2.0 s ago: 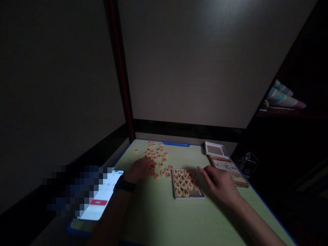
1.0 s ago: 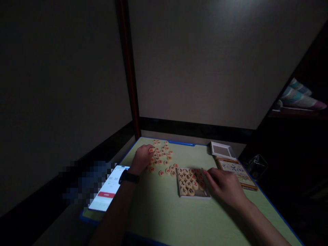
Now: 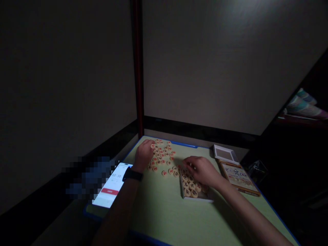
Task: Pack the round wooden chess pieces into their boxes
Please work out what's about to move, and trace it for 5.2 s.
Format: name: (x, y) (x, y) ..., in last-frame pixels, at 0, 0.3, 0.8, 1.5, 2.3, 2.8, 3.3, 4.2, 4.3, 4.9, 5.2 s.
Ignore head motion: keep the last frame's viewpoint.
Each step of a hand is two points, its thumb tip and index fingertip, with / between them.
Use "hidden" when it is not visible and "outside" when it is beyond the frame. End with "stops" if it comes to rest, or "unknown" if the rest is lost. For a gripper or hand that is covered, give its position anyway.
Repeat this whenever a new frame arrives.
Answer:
round wooden chess piece: (153, 146) (155, 147) (158, 146) (181, 164) (180, 166) (181, 165) (192, 179) (205, 189) (206, 191) (204, 191) hidden
round wooden chess piece: hidden (161, 153) (162, 154) (202, 189) (206, 193) (205, 195) hidden hidden hidden hidden hidden
left hand: (152, 146)/(155, 145) (152, 148)/(157, 144) (157, 149)/(160, 145) (180, 166)/(183, 164) (179, 167)/(183, 165) (179, 168)/(184, 166) (193, 186)/(196, 174) (191, 177)/(192, 179) (191, 177)/(191, 180) (191, 176)/(191, 179) (188, 174)/(189, 177)
right hand: (186, 165)/(183, 167) (165, 155)/(163, 156) (165, 156)/(163, 156) (205, 194)/(202, 194) (210, 196)/(206, 198) (213, 197)/(210, 205) (201, 189)/(191, 176) unknown

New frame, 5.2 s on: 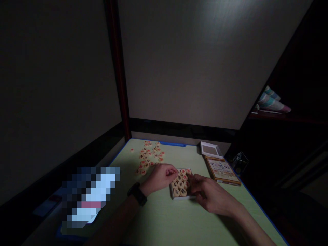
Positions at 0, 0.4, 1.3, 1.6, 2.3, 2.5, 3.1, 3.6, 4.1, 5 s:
round wooden chess piece: hidden hidden hidden hidden hidden hidden (157, 149) (156, 149) (181, 159) (188, 190)
left hand: (176, 173)/(178, 176) (155, 155)/(156, 160) (161, 164)/(161, 165) (159, 164)/(160, 165) (156, 164)/(160, 163) (156, 164)/(160, 162) (148, 155)/(149, 157) (147, 157)/(149, 157) (153, 157)/(155, 158) (177, 194)/(187, 195)
right hand: (201, 197)/(196, 203) (201, 196)/(194, 204) (201, 178)/(197, 182) (200, 178)/(197, 182) (199, 179)/(195, 181) (198, 178)/(194, 182) (164, 151)/(160, 151) (155, 153)/(156, 149) (181, 162)/(177, 160) (188, 195)/(184, 189)

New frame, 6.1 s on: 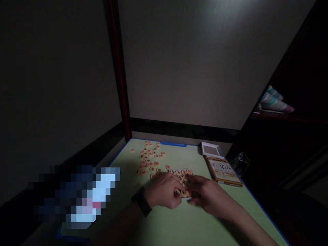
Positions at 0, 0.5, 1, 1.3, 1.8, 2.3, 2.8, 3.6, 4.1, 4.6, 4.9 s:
round wooden chess piece, red character: (168, 167) (167, 168) (167, 168) (167, 168) (168, 165) (190, 190) stops
left hand: (177, 197)/(185, 196) (175, 183)/(181, 183) (169, 169)/(172, 170) (167, 170)/(169, 170) (170, 169)/(170, 164) (189, 193)/(185, 178) (178, 174)/(177, 177) (168, 166)/(165, 171) (171, 173)/(170, 179) (169, 172)/(169, 176) (168, 172)/(168, 176)
right hand: (193, 200)/(188, 196) (194, 199)/(184, 190) (200, 191)/(193, 188) (199, 190)/(193, 187) (196, 186)/(188, 182) (190, 195)/(187, 193) (193, 198)/(187, 193) (195, 198)/(186, 177) (193, 209)/(184, 171) (207, 168)/(213, 156) (211, 170)/(213, 158)

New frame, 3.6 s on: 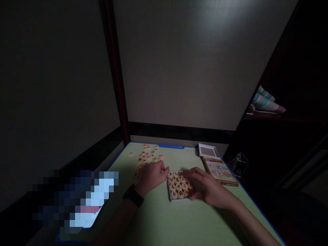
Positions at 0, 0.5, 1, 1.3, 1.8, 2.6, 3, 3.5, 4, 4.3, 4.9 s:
printed chess box lid: (220, 172) (220, 172) (220, 172) (220, 172) (192, 176) (186, 182) (183, 184) (183, 187) (183, 186) (184, 169) (182, 152)
left hand: (166, 169)/(163, 174) (169, 175)/(168, 181) (167, 174)/(167, 178) (166, 175)/(166, 178) (162, 177)/(164, 179) (165, 175)/(170, 173) (169, 173)/(172, 173) (177, 192)/(175, 175) (175, 188)/(174, 170) (171, 180)/(171, 167) (163, 171)/(163, 163)
right hand: (192, 199)/(183, 178) (191, 210)/(181, 173) (204, 169)/(210, 157) (208, 171)/(210, 159) (185, 177)/(185, 163) unknown

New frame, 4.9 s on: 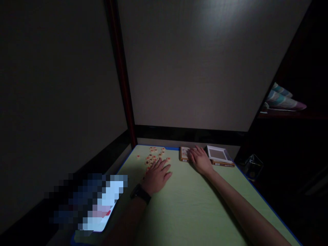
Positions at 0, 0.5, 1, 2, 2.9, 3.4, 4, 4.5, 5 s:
empty white box tray: (219, 154) (217, 153) (201, 173) (189, 194) (186, 201) stops
round wooden chess piece, red character: hidden hidden hidden (162, 149) (162, 149) (162, 149) (162, 148) (163, 149) (175, 154)
left hand: (171, 174)/(170, 166) (169, 169)/(169, 162) (153, 154)/(155, 159) (143, 176)/(146, 177) (153, 166)/(154, 167) (185, 183)/(186, 182) (183, 185)/(185, 185) (180, 183)/(182, 185) (146, 164)/(148, 162)
right hand: (191, 155)/(189, 150) (214, 161)/(213, 160) (199, 185)/(197, 185) (191, 185)/(186, 179) (192, 183)/(186, 182) (189, 172)/(186, 173) (164, 149)/(161, 151) (165, 150)/(162, 152) (176, 155)/(173, 154)

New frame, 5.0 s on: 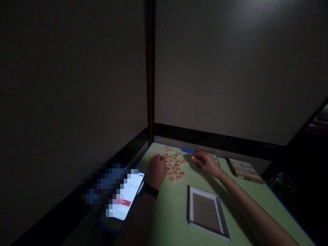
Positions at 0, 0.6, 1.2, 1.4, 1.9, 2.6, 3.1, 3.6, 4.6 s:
round wooden chess piece, red character: (194, 158) (205, 175) (206, 175) (206, 175) (205, 175) (193, 193) (192, 191) (194, 191) hidden
round wooden chess piece, red character: (155, 154) (155, 154) (155, 154) (159, 156) (171, 160) (191, 168) (189, 174) (194, 177) (192, 190)
left hand: (163, 164)/(165, 161) (154, 156)/(155, 149) (164, 162)/(166, 158) (156, 157)/(157, 153) (154, 155)/(155, 155) (190, 170)/(192, 167) (190, 176)/(191, 173) (193, 180)/(196, 172) (192, 198)/(193, 188)
right hand: (194, 159)/(190, 157) (202, 177)/(201, 172) (202, 176)/(200, 172) (201, 177)/(200, 173) (202, 177)/(200, 173) (193, 194)/(191, 194) (190, 194)/(194, 192) (198, 186)/(194, 178) (196, 192)/(190, 190)

